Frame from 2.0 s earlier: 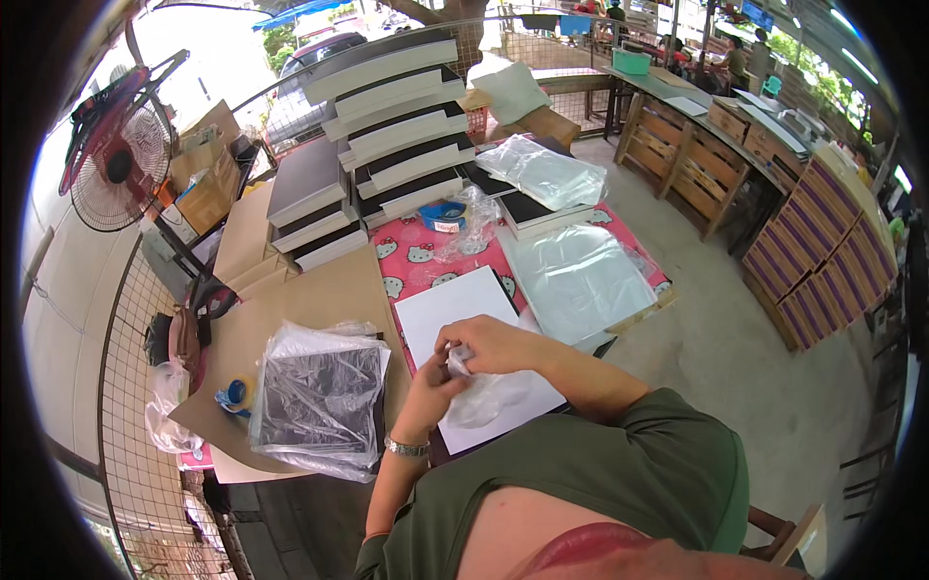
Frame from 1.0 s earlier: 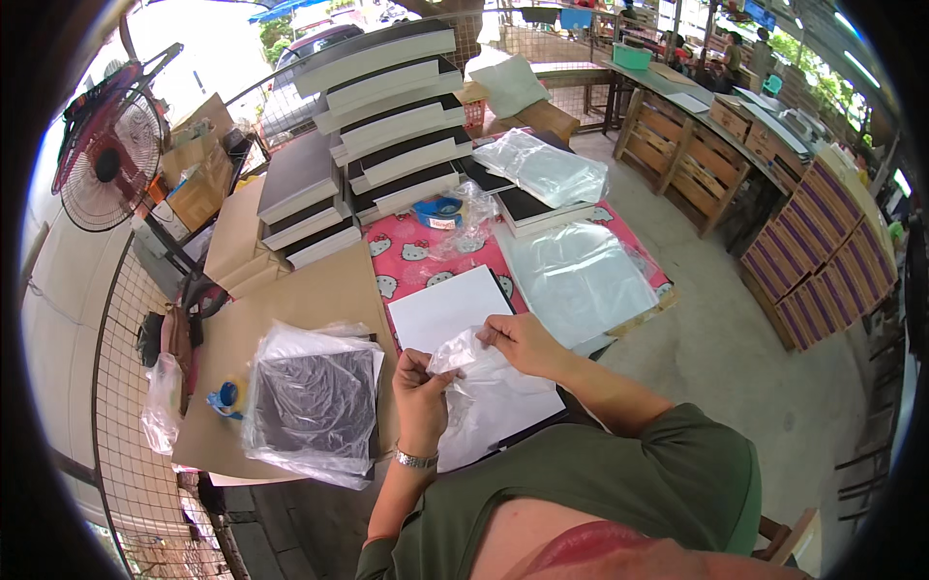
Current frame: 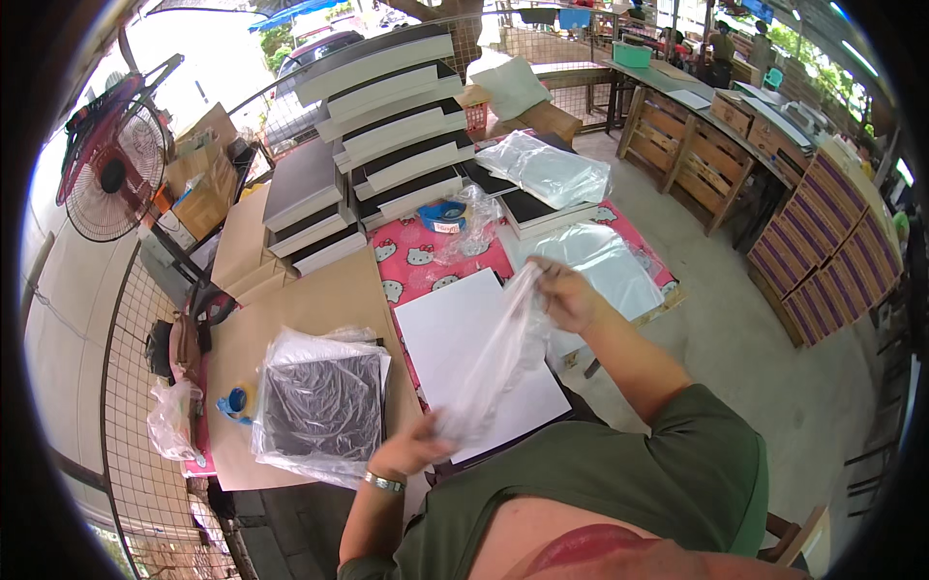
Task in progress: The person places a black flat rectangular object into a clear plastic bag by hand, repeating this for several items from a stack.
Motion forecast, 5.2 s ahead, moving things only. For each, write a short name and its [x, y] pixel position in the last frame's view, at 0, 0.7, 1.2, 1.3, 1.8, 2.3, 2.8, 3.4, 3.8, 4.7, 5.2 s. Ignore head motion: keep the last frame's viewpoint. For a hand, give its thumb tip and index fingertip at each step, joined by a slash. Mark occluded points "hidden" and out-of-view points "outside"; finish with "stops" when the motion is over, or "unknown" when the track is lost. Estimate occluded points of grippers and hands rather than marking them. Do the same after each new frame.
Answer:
black and white flat board: [476, 360] [476, 360] [476, 360] [491, 356] [475, 353] [505, 441] [482, 460] [486, 432] [468, 370] [329, 403] [335, 397]
clear plastic bag: [496, 355] [449, 382] [434, 297] [457, 291] [447, 286] [499, 444] [483, 462] [488, 434] [471, 370] [330, 403] [335, 397]
left hand: [443, 433]/[450, 426] [337, 380]/[359, 366] [369, 323]/[377, 321] [405, 310]/[405, 313] [375, 298]/[375, 307] [368, 487]/[375, 496] [370, 486]/[380, 497] [413, 455]/[419, 454] [425, 448]/[435, 459] [379, 462]/[393, 467] [405, 448]/[417, 460]
right hand: [527, 301]/[513, 298] [519, 334]/[517, 333] [486, 266]/[476, 257] [506, 272]/[501, 260] [496, 249]/[495, 243] [606, 386]/[574, 368] [596, 401]/[569, 379] [575, 384]/[555, 376] [560, 384]/[547, 378] [447, 349]/[442, 348] [584, 312]/[584, 307]

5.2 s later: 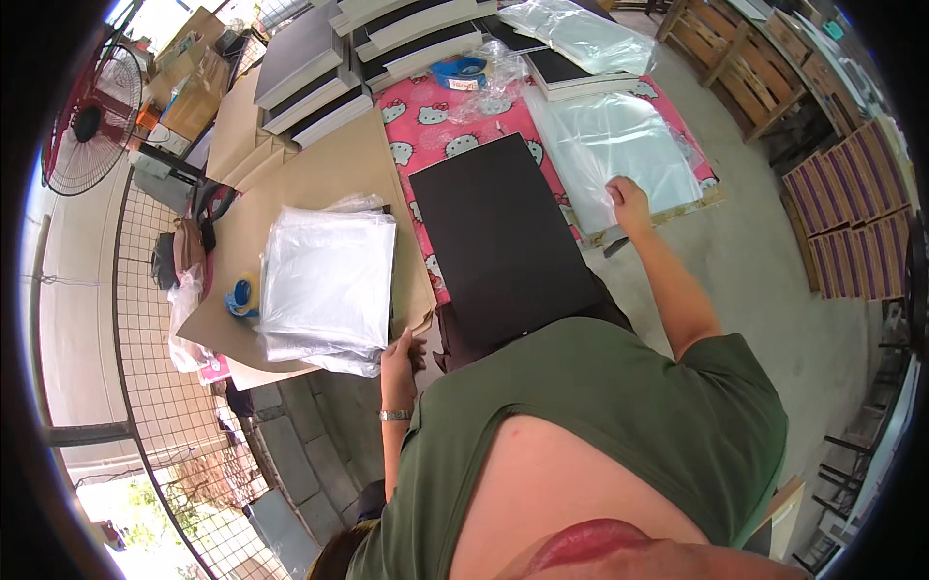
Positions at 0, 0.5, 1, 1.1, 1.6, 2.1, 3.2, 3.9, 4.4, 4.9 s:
black and white flat board: [501, 239] [501, 239] [501, 239] [501, 239] [501, 239] [501, 239] [501, 239] [469, 192] [451, 240] [478, 272]
clear plastic bag: [617, 152] [569, 252] [560, 260] [569, 262] [551, 262] [554, 225] [469, 164] [433, 102] [450, 241] [479, 272]
left hand: [410, 330]/[422, 343] [515, 228]/[512, 225] [483, 223]/[461, 233] [504, 221]/[485, 223] [470, 197]/[488, 201] [465, 291]/[479, 264] [394, 186]/[402, 181] [325, 140]/[324, 141] [290, 270]/[306, 254] [401, 260]/[404, 251]
right hand: [611, 189]/[611, 183] [537, 179]/[541, 181] [531, 193]/[545, 195] [548, 184]/[553, 183] [554, 264]/[547, 267] [622, 142]/[612, 159] [528, 134]/[517, 119] [522, 48]/[520, 60] [609, 157]/[588, 141] [549, 201]/[540, 186]

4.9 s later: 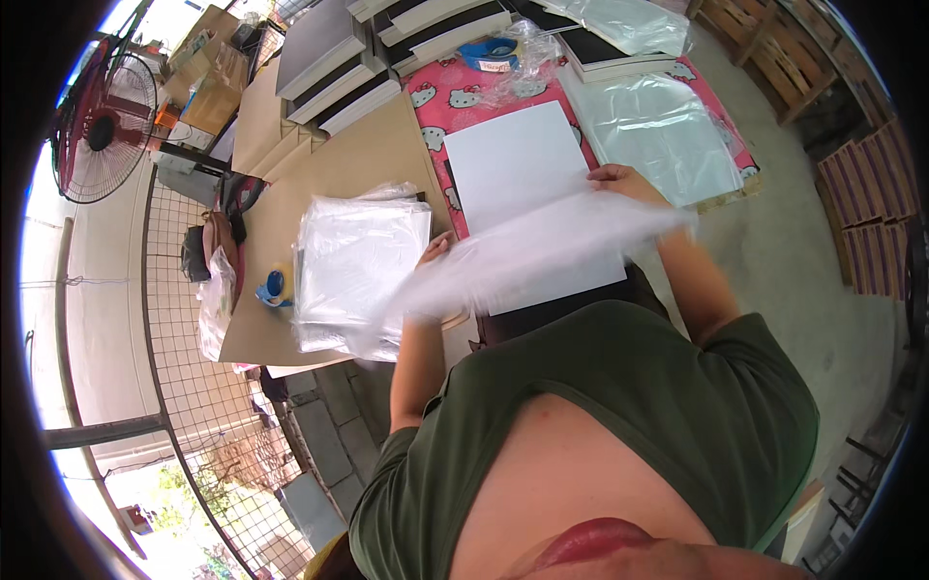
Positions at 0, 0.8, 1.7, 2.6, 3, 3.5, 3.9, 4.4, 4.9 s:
black and white flat board: [525, 258] [367, 203] [372, 268] stops
black and white flat board: [528, 196] [528, 196] [528, 196] [528, 196] [528, 196] [528, 196] [543, 212] [527, 161] [599, 390]
clear plastic bag: [525, 258] [367, 202] [372, 268] stops
clear plastic bag: [656, 138] [656, 138] [627, 210] [550, 273] [534, 279] [575, 188] [516, 134] [508, 112] [605, 381]
left hand: [446, 241]/[449, 232] [412, 265]/[416, 262] [587, 255]/[562, 204] [445, 236]/[465, 240] [455, 274]/[473, 252] [488, 245]/[489, 226] [444, 148]/[451, 150] [371, 130]/[376, 136] [451, 361]/[443, 372]
right hand: [600, 190]/[591, 173] [541, 192]/[548, 196] [567, 224]/[570, 219] [556, 277]/[547, 274] [598, 207]/[584, 195] [615, 101]/[604, 97] [565, 102]/[560, 96] [607, 34]/[592, 44] [714, 313]/[684, 275]

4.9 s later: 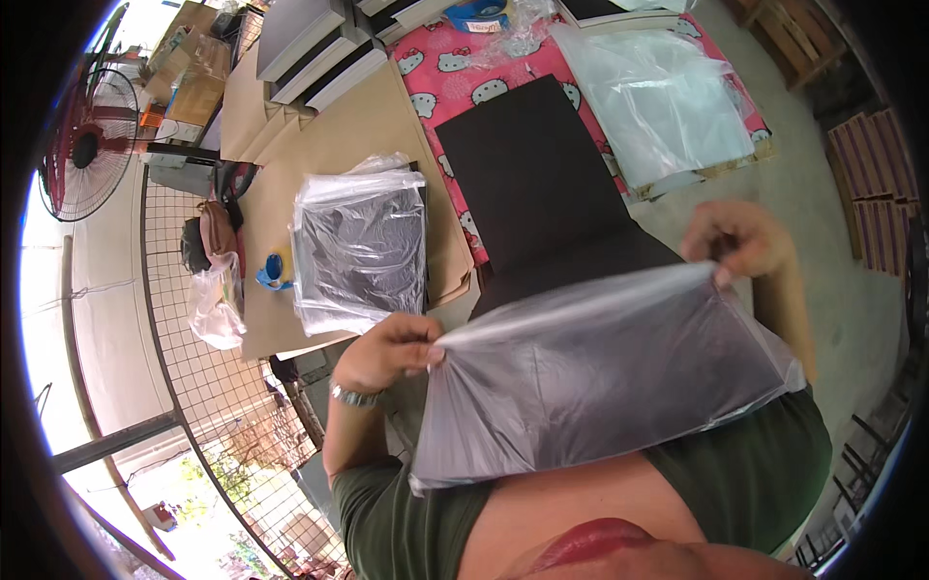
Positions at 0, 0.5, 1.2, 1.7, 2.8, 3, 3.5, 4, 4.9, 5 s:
black and white flat board: [595, 380] [593, 364] [383, 197] [356, 252] stops
clear plastic bag: [595, 380] [590, 368] [384, 195] [356, 252] stops
clear plastic bag: [658, 101] [658, 101] [658, 101] [651, 103] [494, 193] [506, 195] [544, 246] [545, 242] [488, 154] [485, 181]
left hand: [439, 352]/[433, 363] [482, 273]/[484, 265] [457, 271]/[449, 264] [428, 307]/[442, 303] [456, 206]/[432, 203] [476, 208]/[437, 180] [502, 209]/[475, 175] [466, 237]/[495, 231] [376, 175]/[386, 160] [378, 179]/[404, 162]
right hand: [720, 289]/[686, 247] [651, 211]/[642, 193] [543, 170]/[550, 163] [699, 55]/[703, 55] [543, 145]/[547, 149] [535, 154]/[527, 138] [506, 167]/[512, 162] [624, 181]/[602, 182] [565, 104]/[564, 113] [567, 150]/[565, 150]

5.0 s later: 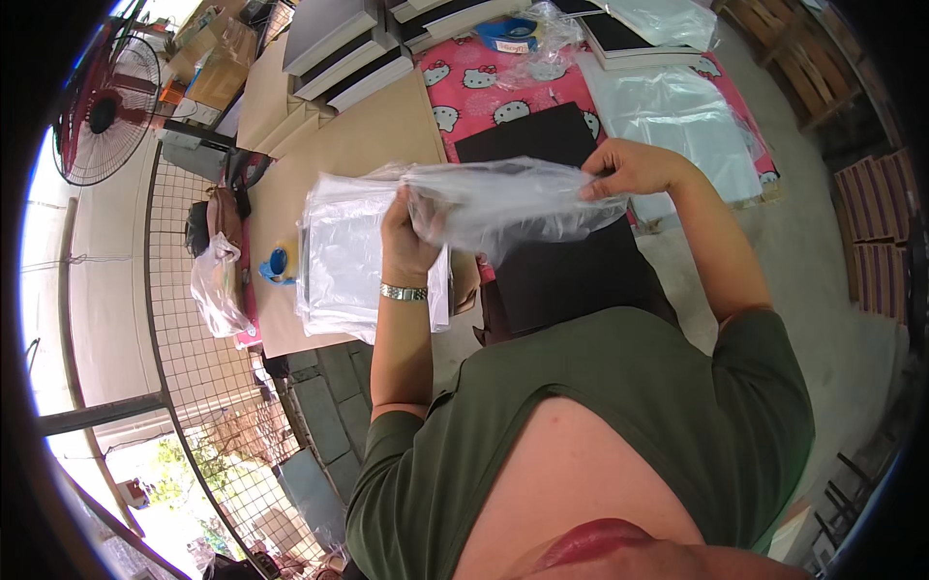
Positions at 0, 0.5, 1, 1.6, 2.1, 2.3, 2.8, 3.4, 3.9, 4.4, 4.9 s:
black and white flat board: [549, 225] [549, 225] [554, 212] [546, 202] [575, 292] [582, 350] [574, 363] [487, 234] [392, 255] stops
clear plastic bag: [511, 203] [518, 128] [523, 135] [508, 124] [608, 325] [594, 358] [573, 365] [484, 232] [389, 254] stops
clear plastic bag: [679, 128] [679, 128] [679, 128] [679, 128] [679, 128] [679, 128] [679, 128] [679, 128] [680, 147] [607, 280] [578, 240]
left hand: [401, 186]/[428, 172] [419, 143]/[436, 133] [446, 144]/[452, 145] [427, 144]/[430, 154] [326, 328]/[343, 329] [401, 350]/[405, 363] [475, 277]/[476, 273] [479, 274]/[474, 261] [417, 303]/[440, 298] [549, 230]/[549, 222] [521, 221]/[508, 204]
right hand: [589, 180]/[586, 179] [591, 94]/[580, 83] [587, 105]/[588, 104] [573, 85]/[576, 81] [719, 197]/[681, 166] [715, 283]/[684, 238] [642, 224]/[634, 205] [591, 221]/[599, 213] [667, 196]/[669, 185] [549, 214]/[561, 197] [566, 166]/[567, 168]

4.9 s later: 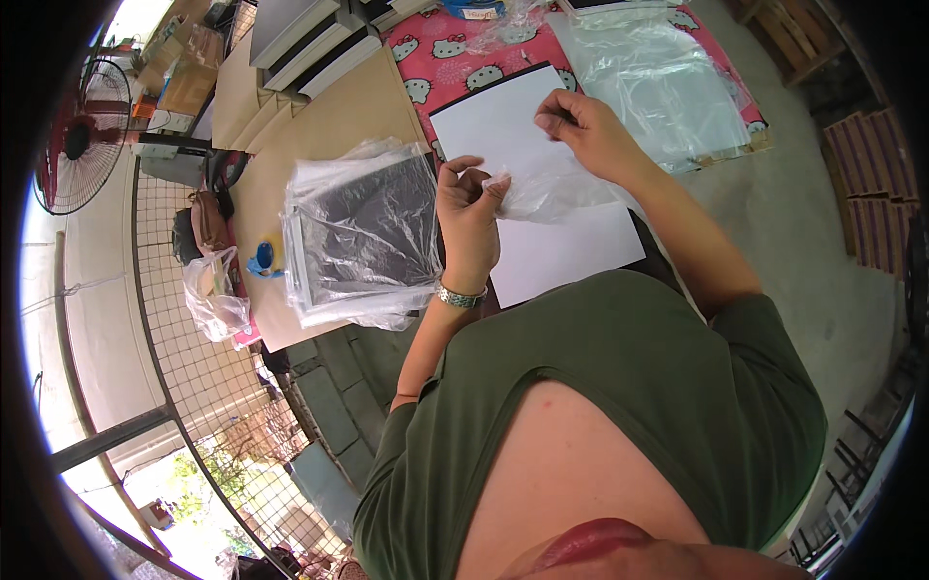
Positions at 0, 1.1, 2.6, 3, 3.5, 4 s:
black and white flat board: [533, 186] [533, 186] [530, 254] [566, 360] [585, 346] [589, 311]
clear plastic bag: [555, 186] [555, 159] [548, 256] [566, 349] [583, 343] [587, 311]
left hand: [499, 180]/[484, 164] [468, 208]/[473, 189] [299, 340]/[310, 322] [410, 351]/[407, 360] [466, 253]/[469, 248] [472, 257]/[476, 249]
right hand: [540, 119]/[542, 122] [597, 83]/[590, 95] [717, 173]/[687, 157] [697, 251]/[671, 221] [621, 183]/[614, 172] [594, 191]/[597, 188]

